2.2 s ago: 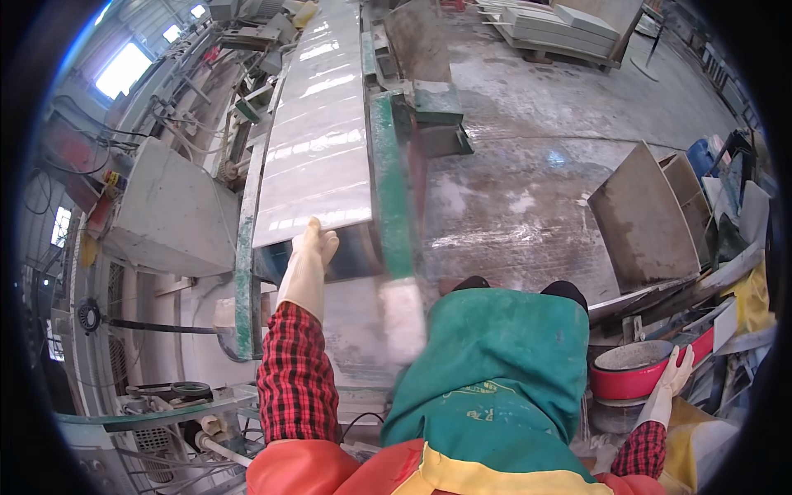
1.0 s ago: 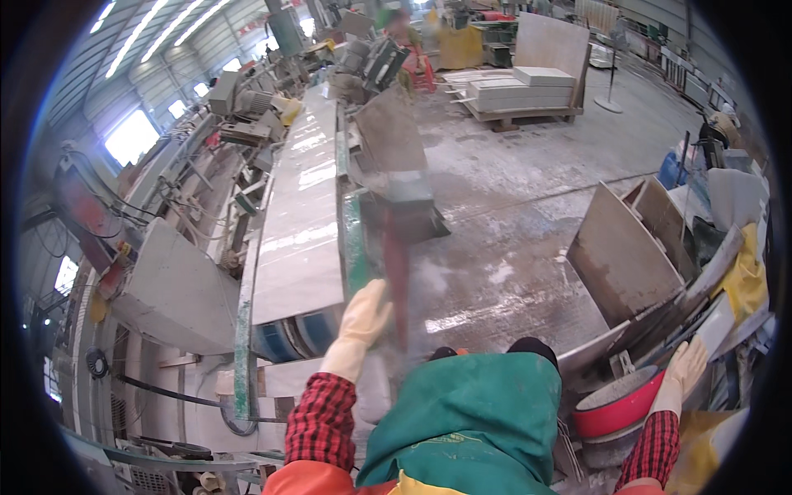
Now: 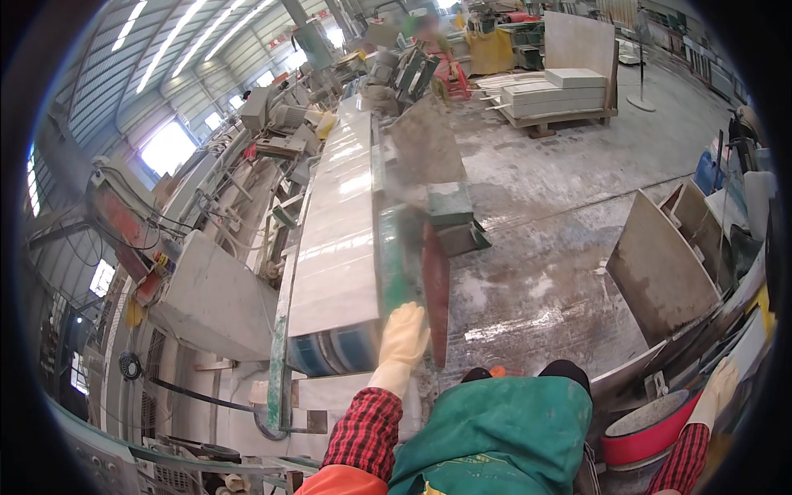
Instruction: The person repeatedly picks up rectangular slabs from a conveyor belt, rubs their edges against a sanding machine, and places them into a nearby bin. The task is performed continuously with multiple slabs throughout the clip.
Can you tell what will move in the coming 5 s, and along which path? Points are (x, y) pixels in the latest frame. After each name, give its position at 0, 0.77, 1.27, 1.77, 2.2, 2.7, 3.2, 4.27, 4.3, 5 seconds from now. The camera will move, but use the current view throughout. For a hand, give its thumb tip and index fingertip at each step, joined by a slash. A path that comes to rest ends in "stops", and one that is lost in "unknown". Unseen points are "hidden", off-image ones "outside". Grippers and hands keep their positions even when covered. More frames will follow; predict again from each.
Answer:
right hand: (728, 360)/(735, 358) (724, 364)/(736, 359) (722, 367)/(734, 362) (718, 370)/(731, 364) (716, 373)/(729, 367) (713, 376)/(726, 370) (708, 379)/(722, 372) (688, 383)/(706, 387) (689, 383)/(708, 387) (679, 397)/(703, 402)

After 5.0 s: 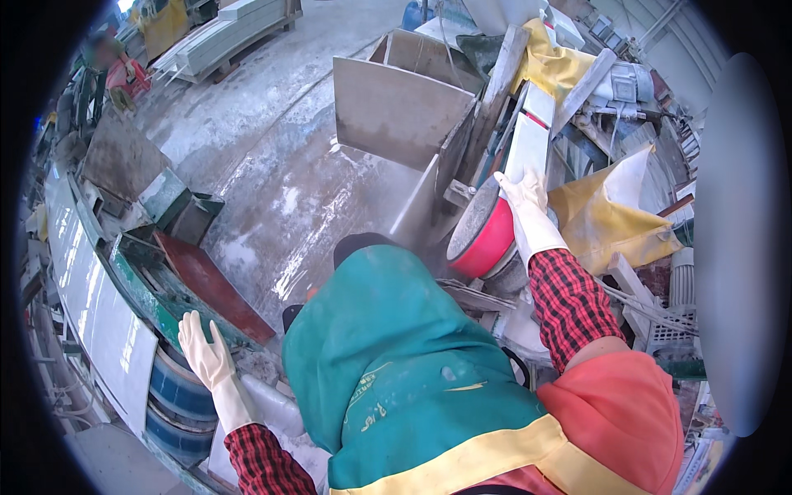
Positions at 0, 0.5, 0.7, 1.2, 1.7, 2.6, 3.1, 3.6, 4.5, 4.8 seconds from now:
white rectangular stone slab: (527, 158) (528, 167) (530, 165) (461, 107) (129, 339) (170, 391) (168, 389) (164, 389) (165, 385) (163, 380)
left hand: (208, 325)/(192, 314) (209, 325)/(194, 313) (207, 325)/(192, 313) (211, 266)/(203, 256) (146, 353)/(137, 338) (176, 406)/(175, 404) (167, 401)/(169, 393) (166, 395)/(177, 400) (170, 404)/(166, 397) (164, 397)/(168, 394)
right hand: (498, 175)/(529, 166) (499, 182)/(526, 167) (496, 190)/(522, 168) (429, 172)/(431, 129) (191, 334)/(150, 330) (473, 155)/(472, 126) (518, 162)/(526, 146) (515, 166)/(523, 150) (512, 176)/(519, 159) (508, 182)/(518, 163)

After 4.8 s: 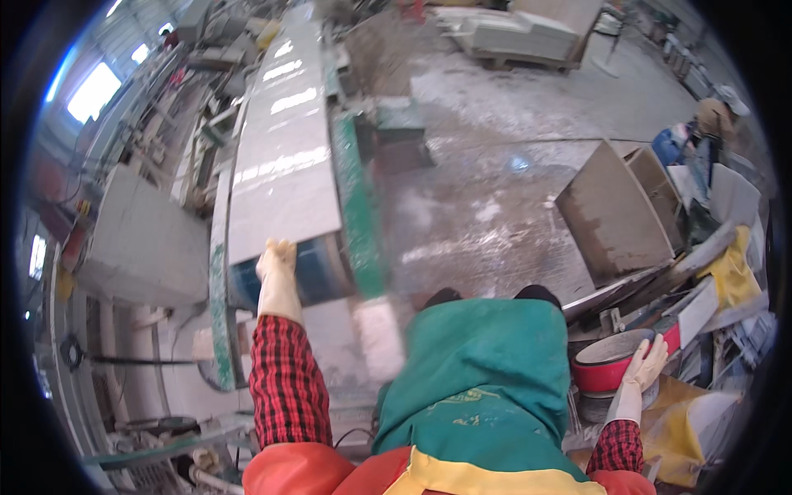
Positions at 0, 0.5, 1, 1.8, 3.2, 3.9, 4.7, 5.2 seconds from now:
white rectangular stone slab: (285, 231) (280, 213) stops
white rectangular stone slab: (697, 313) (697, 313) (697, 313) (697, 313) (697, 313) (697, 313) (696, 294) (407, 198)
left hand: (269, 241)/(274, 242) (340, 230)/(328, 212) (390, 251)/(382, 224) (397, 248)/(390, 228) (396, 249)/(390, 230) (397, 247)/(391, 235) (391, 220)/(387, 208) (391, 208)/(396, 193)
right hand: (647, 342)/(662, 335) (667, 323)/(684, 316) (673, 314)/(685, 312) (672, 318)/(684, 315) (664, 322)/(676, 320) (662, 325)/(673, 323) (679, 298)/(687, 285) (476, 246)/(439, 207)

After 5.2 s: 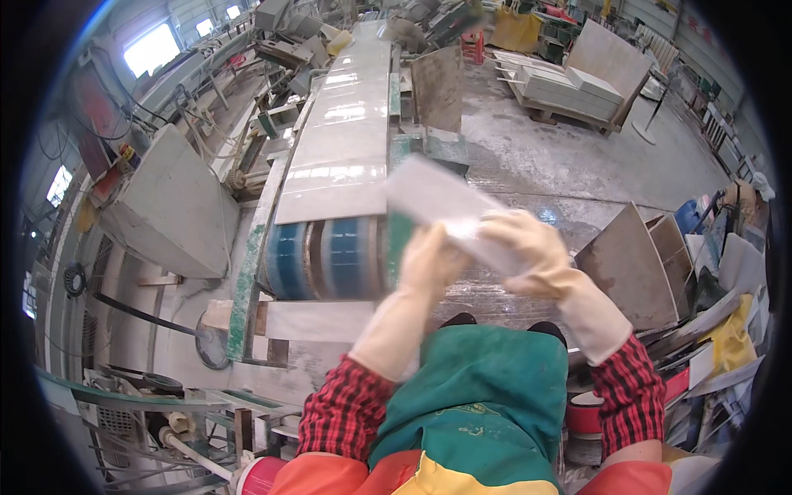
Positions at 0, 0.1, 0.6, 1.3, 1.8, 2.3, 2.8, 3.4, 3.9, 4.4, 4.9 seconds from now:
white rectangular stone slab: (462, 217) (398, 228) (327, 241) (328, 237) (328, 234) (327, 229) (330, 229) (343, 216) stops
left hand: (443, 224)/(448, 214) (392, 236)/(393, 224) (314, 249)/(311, 246) (308, 239)/(319, 239) (307, 236)/(319, 238) (304, 232)/(313, 235) (311, 243)/(319, 242) (422, 263)/(419, 241) (431, 270)/(429, 244) stops
right hand: (508, 272)/(485, 230) (460, 264)/(434, 248) (561, 282)/(560, 253) (650, 394)/(663, 382) (647, 397)/(658, 385) (640, 396)/(654, 385) (637, 398)/(651, 387) (674, 374)/(688, 368) (674, 378)/(680, 382) stops

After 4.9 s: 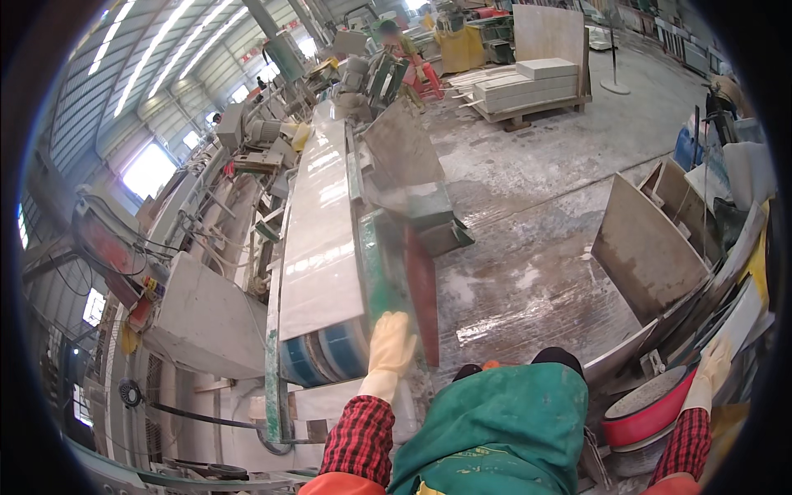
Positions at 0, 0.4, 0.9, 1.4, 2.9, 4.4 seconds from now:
white rectangular stone slab: (740, 322) (740, 322) (740, 322) (740, 322) (740, 322) (489, 261)
left hand: (413, 337)/(405, 316) (413, 336)/(405, 316) (413, 336)/(406, 317) (413, 335)/(406, 319) (415, 334)/(406, 319) (437, 299)/(457, 291)
right hand: (719, 340)/(728, 337) (717, 343)/(726, 340) (715, 346)/(724, 341) (711, 350)/(720, 346) (700, 364)/(709, 354) (528, 317)/(522, 258)

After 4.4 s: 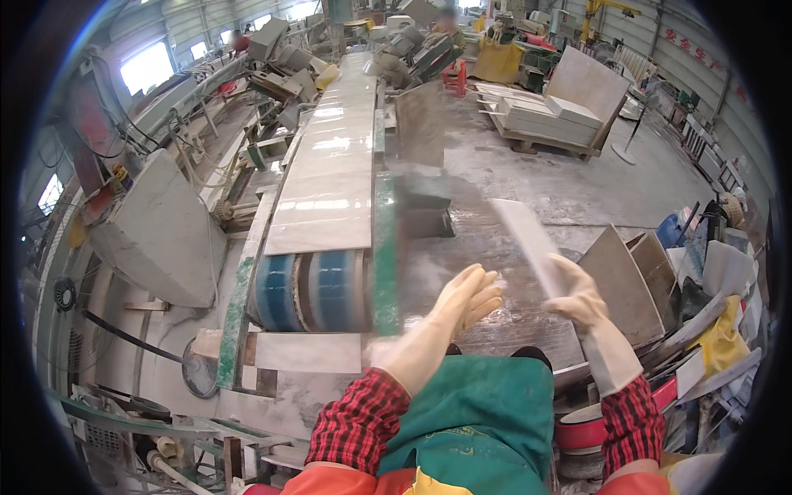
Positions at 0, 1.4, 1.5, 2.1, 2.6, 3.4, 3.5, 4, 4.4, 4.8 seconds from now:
white rectangular stone slab: (535, 249) (312, 274) (313, 274) (311, 271) (316, 269) (320, 261) stops
left hand: (477, 268)/(482, 269) (303, 265)/(310, 264) (304, 265)/(310, 266) (298, 261)/(305, 264) (303, 264)/(310, 272) (374, 282)/(367, 267) (399, 289)/(393, 267) (414, 297)/(410, 273) stops
right hand: (547, 308)/(551, 257) (645, 404)/(657, 396) (645, 404)/(657, 397) (639, 408)/(653, 399) (634, 410)/(649, 401) (657, 394)/(673, 391) (660, 388)/(675, 385) (663, 390)/(672, 389) stops

